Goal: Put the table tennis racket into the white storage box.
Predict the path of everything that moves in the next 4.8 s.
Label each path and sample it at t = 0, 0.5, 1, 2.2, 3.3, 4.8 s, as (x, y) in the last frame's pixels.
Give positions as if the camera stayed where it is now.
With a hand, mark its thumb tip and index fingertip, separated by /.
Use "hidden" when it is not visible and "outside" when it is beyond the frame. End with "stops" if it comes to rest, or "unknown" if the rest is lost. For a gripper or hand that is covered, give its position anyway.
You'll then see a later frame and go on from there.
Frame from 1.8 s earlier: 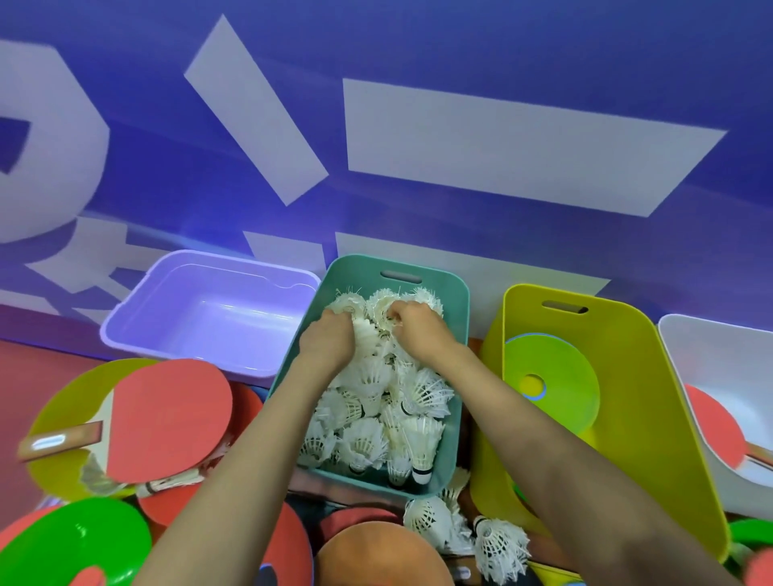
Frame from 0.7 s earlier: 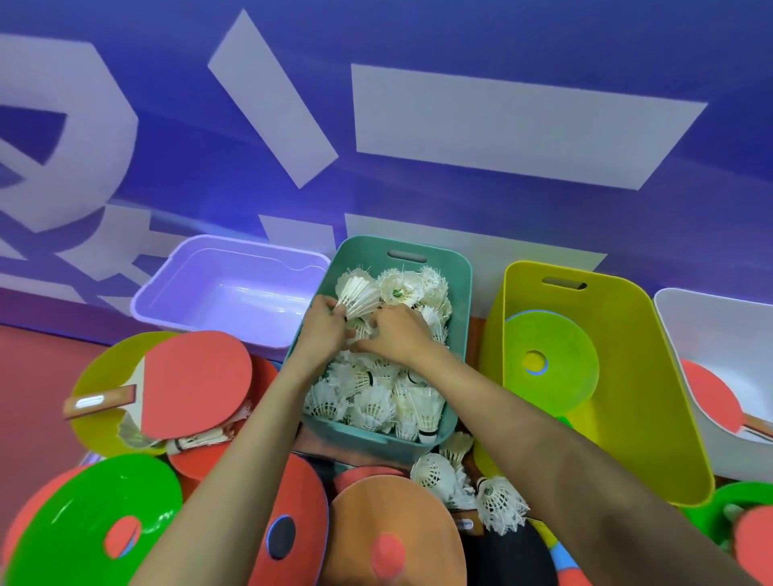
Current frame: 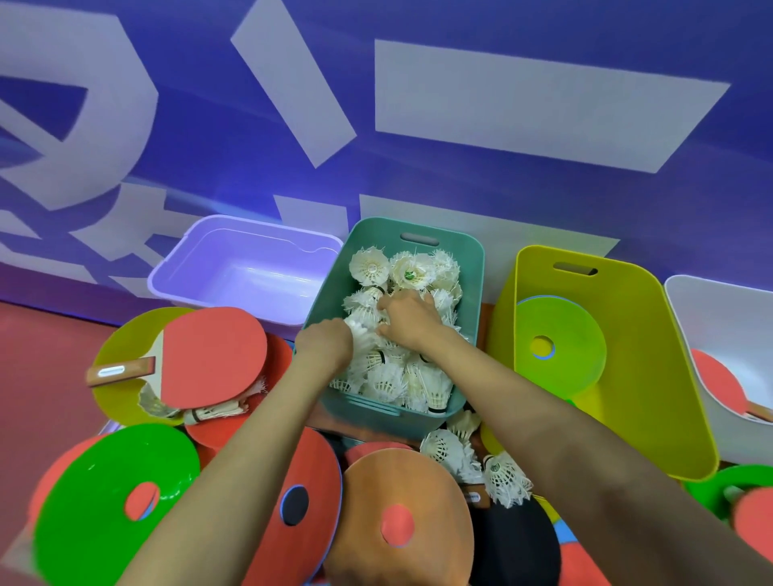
white shuttlecock: (442, 449) (442, 449) (465, 445) (499, 446) (380, 330) hidden
white shuttlecock: (506, 478) (506, 478) (506, 477) (542, 495) (414, 342) hidden
left hand: (333, 346)/(332, 332) (427, 345)/(418, 320) (495, 467)/(487, 452) (532, 498)/(529, 496) (362, 337)/(364, 339) (669, 541)/(660, 513)
right hand: (379, 326)/(381, 310) (447, 345)/(440, 319) (557, 485)/(546, 467) (607, 513)/(593, 505) (438, 357)/(417, 356) (765, 553)/(756, 517)

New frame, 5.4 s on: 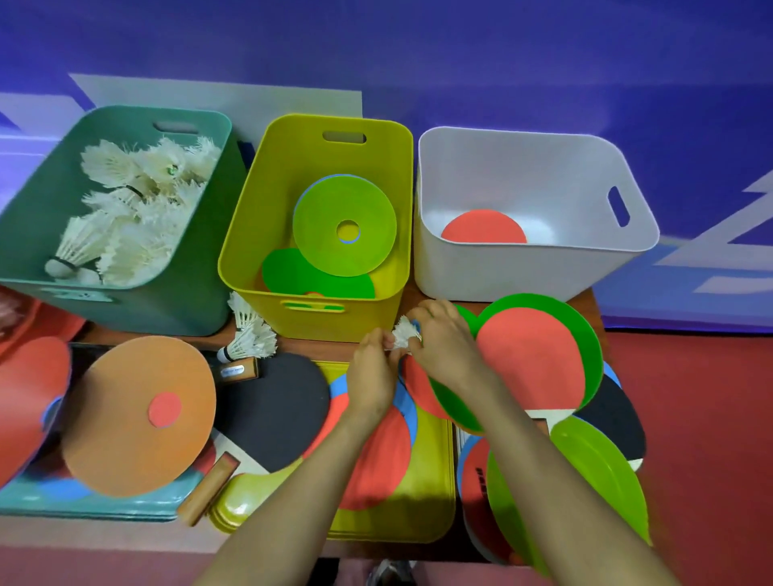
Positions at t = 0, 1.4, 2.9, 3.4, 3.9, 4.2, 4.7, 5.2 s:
orange disc cone: (140, 414) (140, 414) (140, 414) (140, 414) (140, 414) (140, 414) (140, 414) (170, 410)
white shuttlecock: (405, 335) (300, 354) (89, 213) (110, 241) (144, 274) (142, 273) hidden hidden
white shuttlecock: (249, 343) (251, 323) (49, 233) (78, 233) (119, 254) (125, 258) hidden hidden
left hand: (400, 350)/(393, 345) (246, 334)/(236, 322) outside/(7, 210) (34, 214)/(72, 209) (86, 237)/(108, 237) (96, 242)/(123, 249) (80, 340)/(94, 321) (117, 372)/(137, 335)
right hand: (412, 335)/(408, 311) (315, 355)/(313, 355) (120, 220)/(114, 220) (143, 233)/(119, 236) (171, 259)/(166, 267) (168, 266)/(153, 251) (132, 339)/(145, 336) (217, 365)/(223, 363)

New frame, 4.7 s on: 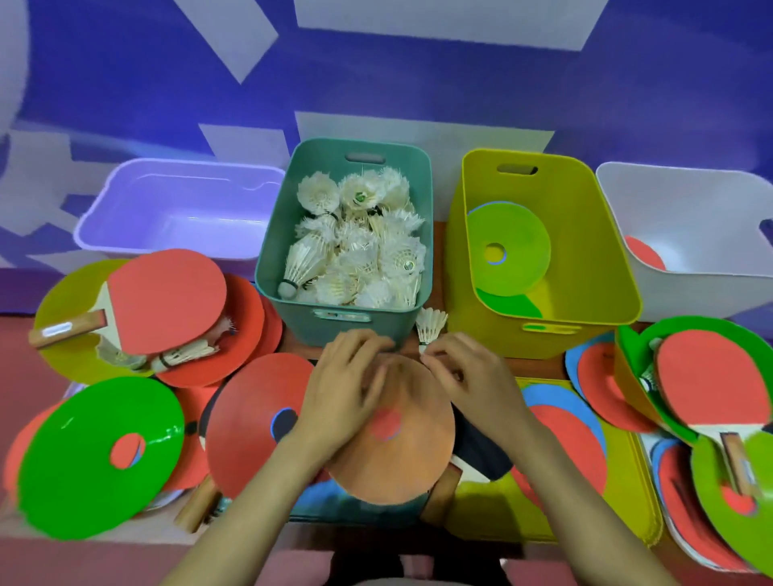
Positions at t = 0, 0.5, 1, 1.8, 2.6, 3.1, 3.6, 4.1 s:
orange disc cone: (393, 429) (415, 422) (517, 404) (601, 179) (502, 243) (520, 255) stops
blue disc cone: hidden hidden (443, 427) (549, 265) (511, 312) (519, 307) stops
red disc cone: (260, 423) (260, 423) (260, 423) (260, 423) (260, 423) (260, 423) (260, 423) (287, 429)
left hand: (382, 358)/(388, 341) (368, 386)/(377, 352) (456, 368)/(455, 376) (496, 224)/(497, 211) (487, 266)/(482, 263) (509, 255)/(508, 237) (297, 392)/(295, 359) (249, 397)/(251, 359)
right hand: (426, 359)/(426, 356) (452, 381)/(454, 379) (580, 357)/(567, 348) (695, 166)/(682, 148) (546, 202)/(535, 199) (539, 254)/(538, 221) (370, 371)/(361, 341) (330, 387)/(331, 375)

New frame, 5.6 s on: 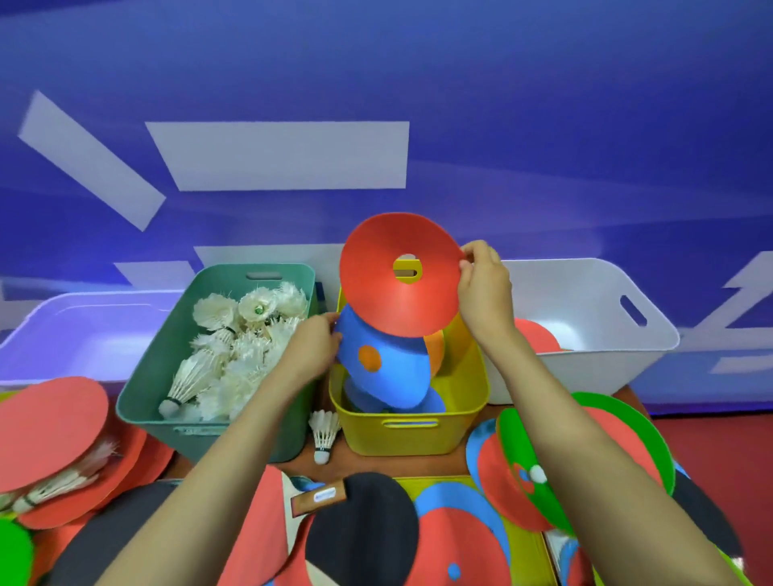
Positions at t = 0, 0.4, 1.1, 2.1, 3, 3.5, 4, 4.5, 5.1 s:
red table tennis racket: (622, 447) (622, 447) (622, 447) (622, 447) (604, 460) (589, 455) (584, 446) (551, 438) (547, 434)
red disc cone: (403, 273) (399, 295) (405, 342) (431, 356) stops
blue disc cone: (382, 360) (401, 388) (400, 395) (427, 403) stops
green disc cone: (529, 469) (529, 469) (529, 469) (529, 469) (507, 454) (513, 452) (520, 462) (499, 485) (499, 476)
left hand: (333, 337)/(346, 325) (359, 350)/(363, 355) (384, 344)/(382, 324) (540, 458)/(540, 436) (572, 490)/(536, 443) (574, 485)/(548, 450) (512, 488)/(496, 459) (480, 503)/(469, 470) (468, 505)/(460, 470)
right hand: (471, 260)/(463, 256) (445, 273)/(434, 264) (421, 306)/(416, 286) (607, 437)/(599, 409) (628, 532)/(627, 494) (635, 534)/(617, 475) (634, 529)/(620, 476) (600, 509)/(581, 466) (588, 501)/(583, 467)

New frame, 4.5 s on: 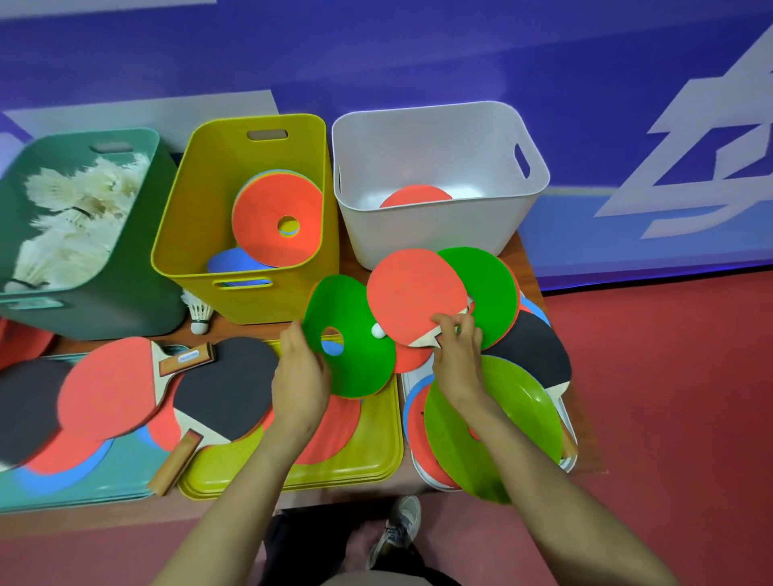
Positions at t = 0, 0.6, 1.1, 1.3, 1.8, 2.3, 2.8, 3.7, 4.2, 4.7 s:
red table tennis racket: (417, 297) (415, 294) (407, 310) stops
green disc cone: (345, 338) (335, 329) (374, 298) (345, 252) (274, 158) (279, 195) (281, 208) stops
orange disc cone: hidden hidden (358, 238) (324, 188) (234, 230) (271, 267) (262, 256) stops
lime green disc cone: (493, 428) (493, 428) (493, 428) (493, 428) (493, 428) (493, 428) (493, 428) (476, 416) (460, 415) (386, 404)
blue disc cone: hidden hidden hidden hidden hidden hidden hidden hidden (466, 439) (385, 424)
left hand: (309, 351)/(305, 325) (283, 351)/(281, 322) (308, 296)/(311, 290) (272, 239)/(262, 232) (166, 210)/(180, 209) (221, 213)/(241, 204) (261, 184)/(267, 162) (423, 414)/(433, 399) (405, 393)/(424, 397) (348, 349)/(348, 350)
right hand: (446, 353)/(435, 318) (434, 346)/(434, 319) (435, 277)/(453, 272) (419, 238)/(430, 240) (331, 142)/(328, 141) (293, 166)/(282, 144) (307, 180)/(303, 154) (525, 389)/(522, 359) (511, 400)/(511, 393) (450, 401)/(450, 391)

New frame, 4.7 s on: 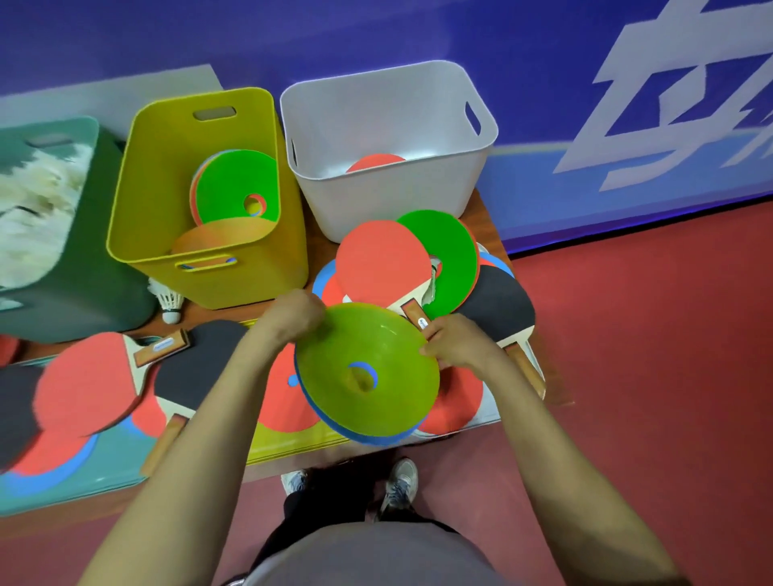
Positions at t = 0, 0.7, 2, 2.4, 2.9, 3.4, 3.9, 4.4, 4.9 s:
red table tennis racket: (383, 263) (383, 263) (383, 263) (383, 263) (383, 266) (386, 267) (332, 304) (232, 351) (240, 340)
lime green disc cone: (367, 370) (281, 193) (238, 186) stops
blue disc cone: (365, 384) (173, 196) (237, 242) (232, 236) stops
left hand: (319, 316)/(320, 318) (124, 174)/(127, 182) (190, 217)/(196, 212) (226, 195)/(226, 171) (361, 316)/(355, 295) (386, 331)/(368, 310) (301, 341)/(296, 349) (140, 382)/(141, 353) (149, 367)/(163, 357)
right hand: (423, 355)/(422, 346) (327, 153)/(325, 144) (243, 140)/(234, 118) (278, 175)/(273, 141) (405, 286)/(415, 262) (408, 322)/(419, 281) (381, 350)/(371, 302) (264, 380)/(252, 336) (264, 373)/(253, 328)

